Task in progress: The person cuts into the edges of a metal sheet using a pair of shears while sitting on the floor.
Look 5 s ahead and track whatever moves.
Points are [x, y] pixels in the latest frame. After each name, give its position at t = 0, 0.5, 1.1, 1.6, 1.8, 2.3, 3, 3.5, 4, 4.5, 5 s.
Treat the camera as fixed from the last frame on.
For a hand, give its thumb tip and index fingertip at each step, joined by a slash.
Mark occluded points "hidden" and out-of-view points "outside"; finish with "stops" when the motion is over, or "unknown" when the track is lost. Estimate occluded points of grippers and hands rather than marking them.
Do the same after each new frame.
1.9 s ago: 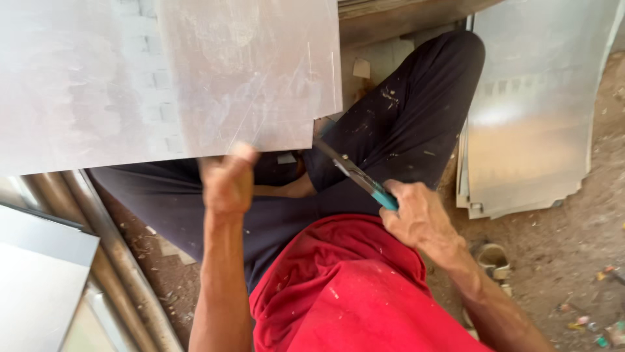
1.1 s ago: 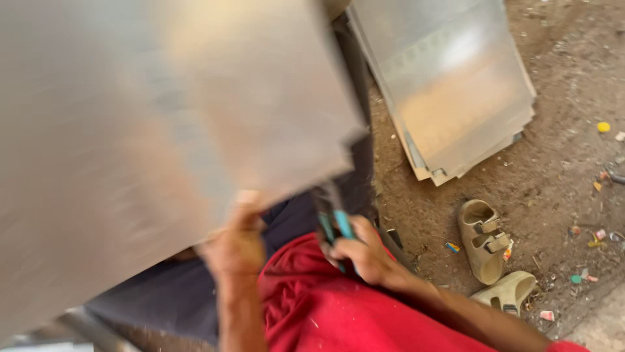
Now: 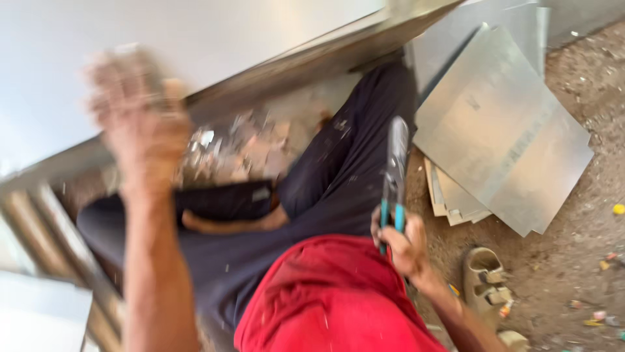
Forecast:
teal-handled metal shears: [394, 181] [299, 179] [221, 187] [230, 185] [236, 185] [304, 165] [295, 154] [304, 169] [277, 172] [213, 185] [220, 184]
metal sheet with blue edge: [166, 44] [138, 76] [156, 80] [147, 90] [163, 88] [138, 122] [156, 120] [107, 131] [115, 116] [162, 91] [161, 96]
left hand: [166, 84]/[132, 51] [2, 159]/[25, 161] [141, 175]/[147, 170] [132, 174]/[138, 169] [106, 131]/[129, 152] [232, 123]/[240, 120] [249, 109]/[252, 107] [229, 112]/[213, 104] [81, 188]/[82, 181] [131, 170]/[137, 166] [115, 157]/[130, 171]
right hand: [382, 231]/[373, 223] [311, 230]/[303, 227] [239, 238]/[227, 216] [243, 219]/[244, 216] [251, 221]/[251, 216] [299, 217]/[288, 193] [291, 198]/[290, 191] [306, 203]/[305, 200] [290, 218]/[286, 216] [231, 233]/[220, 216] [237, 220]/[240, 218]

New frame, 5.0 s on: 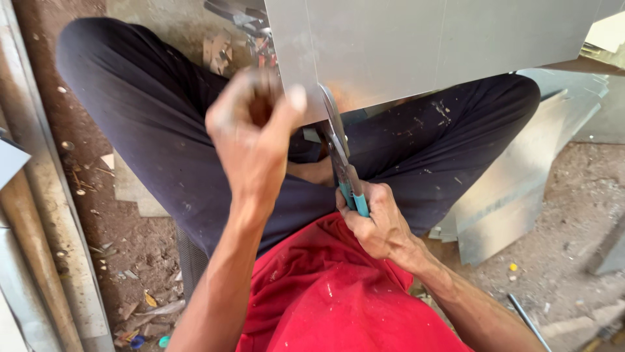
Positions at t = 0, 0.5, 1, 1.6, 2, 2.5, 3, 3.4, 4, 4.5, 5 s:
teal-handled metal shears: [342, 156] [427, 184] [439, 168] [431, 182] [439, 190] [502, 163] outside [513, 159] [344, 180] [333, 162] [332, 159]
metal sheet with blue edge: [420, 49] [342, 26] [371, 43] [359, 12] [337, 4] outside outside outside [423, 21] [384, 21] [381, 36]
left hand: [293, 74]/[287, 98] [415, 99]/[412, 112] [458, 113]/[452, 108] [496, 100]/[476, 98] [458, 117]/[451, 106] [490, 55]/[477, 73] [492, 61]/[479, 82] [294, 67]/[284, 38] [277, 127]/[277, 114] [274, 122]/[274, 112] [238, 25]/[249, 78]
right hand: [349, 210]/[346, 206] [408, 235]/[394, 204] [421, 222]/[412, 193] [420, 224]/[418, 219] [422, 236]/[410, 228] [473, 208]/[458, 200] [567, 167]/[541, 174] [488, 212]/[481, 200] [363, 249]/[335, 215] [347, 221]/[329, 191] [352, 211]/[348, 204]

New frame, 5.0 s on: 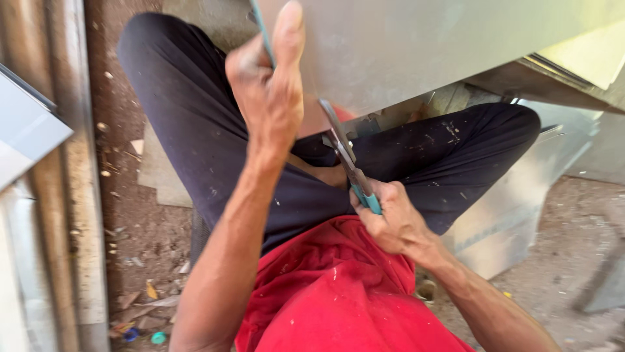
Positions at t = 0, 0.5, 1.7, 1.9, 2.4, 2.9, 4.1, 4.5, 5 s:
teal-handled metal shears: [350, 161] [436, 170] [410, 167] [410, 174] [363, 159] [362, 159] [451, 179] [443, 196] [450, 256]
metal sheet with blue edge: [410, 49] [290, 39] [261, 7] [260, 15] [430, 61] [419, 66] [315, 42] [303, 4] [388, 37]
left hand: [287, 28]/[288, 77] [449, 103]/[446, 101] [338, 97]/[310, 68] [289, 99]/[272, 85] [336, 114]/[337, 108] [327, 97]/[329, 103] [485, 132]/[478, 127] [504, 135]/[482, 118] [491, 200]/[484, 179]
right hand: [365, 212]/[361, 205] [418, 226]/[404, 185] [416, 212]/[413, 208] [402, 225]/[394, 223] [372, 230]/[348, 187] [371, 206]/[365, 202] [432, 219]/[423, 214] [430, 235]/[430, 223] [432, 281]/[424, 262]

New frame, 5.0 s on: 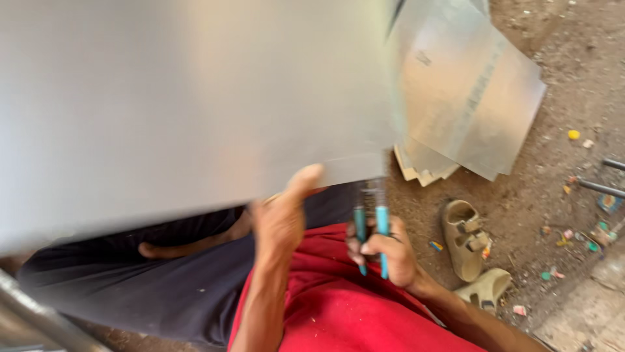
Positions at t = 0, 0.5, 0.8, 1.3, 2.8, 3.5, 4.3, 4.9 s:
teal-handled metal shears: [371, 210] [459, 193] [426, 178] [358, 156] [258, 200] [327, 161] [312, 137] [311, 165]
metal sheet with blue edge: [195, 108] [551, 66] [456, 46] stops
metal sheet with folded edge: hidden [194, 14] [194, 14] [186, 70] [159, 124] [148, 154] [137, 150] [92, 188]
left hand: [313, 167]/[301, 154] [539, 136]/[510, 154] [207, 46]/[207, 32] [120, 190]/[71, 189] [132, 201]/[157, 215] [248, 123]/[255, 116] [235, 111]/[237, 108] [70, 256]/[113, 242]
right hand: [370, 246]/[356, 234] [448, 211]/[443, 201] [418, 215]/[407, 207] [366, 206]/[355, 198] [287, 229]/[288, 226] [335, 212]/[316, 187] [325, 179]/[332, 178] [336, 204]/[333, 203]

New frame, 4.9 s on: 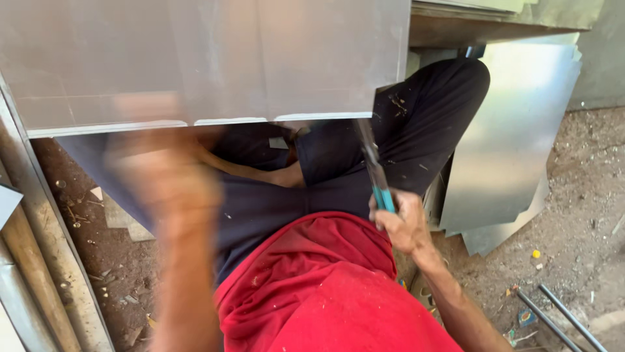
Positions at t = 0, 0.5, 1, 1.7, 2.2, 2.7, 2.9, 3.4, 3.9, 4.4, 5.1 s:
teal-handled metal shears: [374, 164] [346, 179] [330, 163] [335, 160] [409, 165] [409, 155] [409, 162] [374, 166] [328, 177] [308, 167] [319, 163]
metal sheet with folded edge: [205, 61] [334, 46] [346, 52] [332, 52] [312, 57] [305, 58] [295, 38] [218, 50] [334, 35] [308, 29] [328, 31]
left hand: [151, 111]/[185, 123] [277, 122]/[267, 108] [275, 123]/[277, 119] [242, 58]/[249, 66] [410, 104]/[408, 100] [408, 104]/[405, 101] [398, 98]/[389, 93] [291, 112]/[284, 104] [245, 115]/[257, 113] [239, 132]/[245, 125] [220, 41]/[234, 90]
right hand: [378, 209]/[372, 207] [358, 226]/[344, 217] [348, 220]/[322, 187] [362, 209]/[349, 202] [398, 213]/[387, 182] [398, 198]/[390, 193] [415, 205]/[423, 197] [383, 215]/[379, 210] [346, 235]/[329, 220] [329, 224]/[304, 193] [338, 207]/[339, 203]

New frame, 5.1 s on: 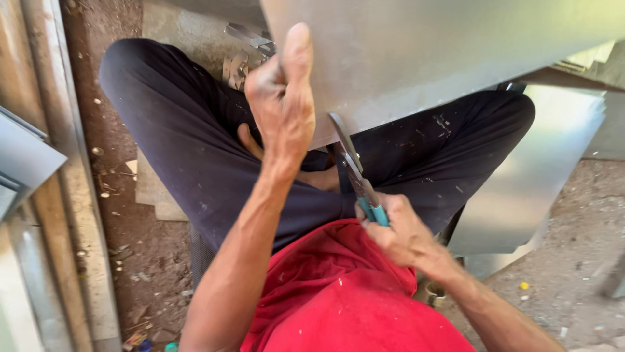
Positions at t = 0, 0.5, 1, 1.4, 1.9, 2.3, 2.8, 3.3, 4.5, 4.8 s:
teal-handled metal shears: [356, 176] [413, 174] [417, 165] [412, 172] [387, 174] [359, 183] [343, 169] [342, 169] [441, 181] [425, 182]
metal sheet with folded edge: [415, 54] [316, 39] [319, 51] [309, 31] [271, 22] [400, 56] [401, 65] [401, 68] [377, 56] [352, 25]
left hand: [301, 41]/[297, 91] [418, 104]/[419, 102] [419, 110]/[418, 105] [409, 98]/[394, 97] [242, 82]/[246, 84] [303, 123]/[303, 112] [304, 127]/[308, 123] [284, 69]/[285, 101] [459, 135]/[455, 132] [421, 119]/[413, 116]
right hand: [369, 225]/[368, 220] [400, 223]/[386, 192] [401, 213]/[395, 198] [422, 216]/[421, 211] [397, 221]/[396, 216] [370, 239]/[353, 219] [357, 231]/[336, 194] [355, 218]/[352, 215] [429, 219]/[421, 213] [443, 214]/[447, 216]

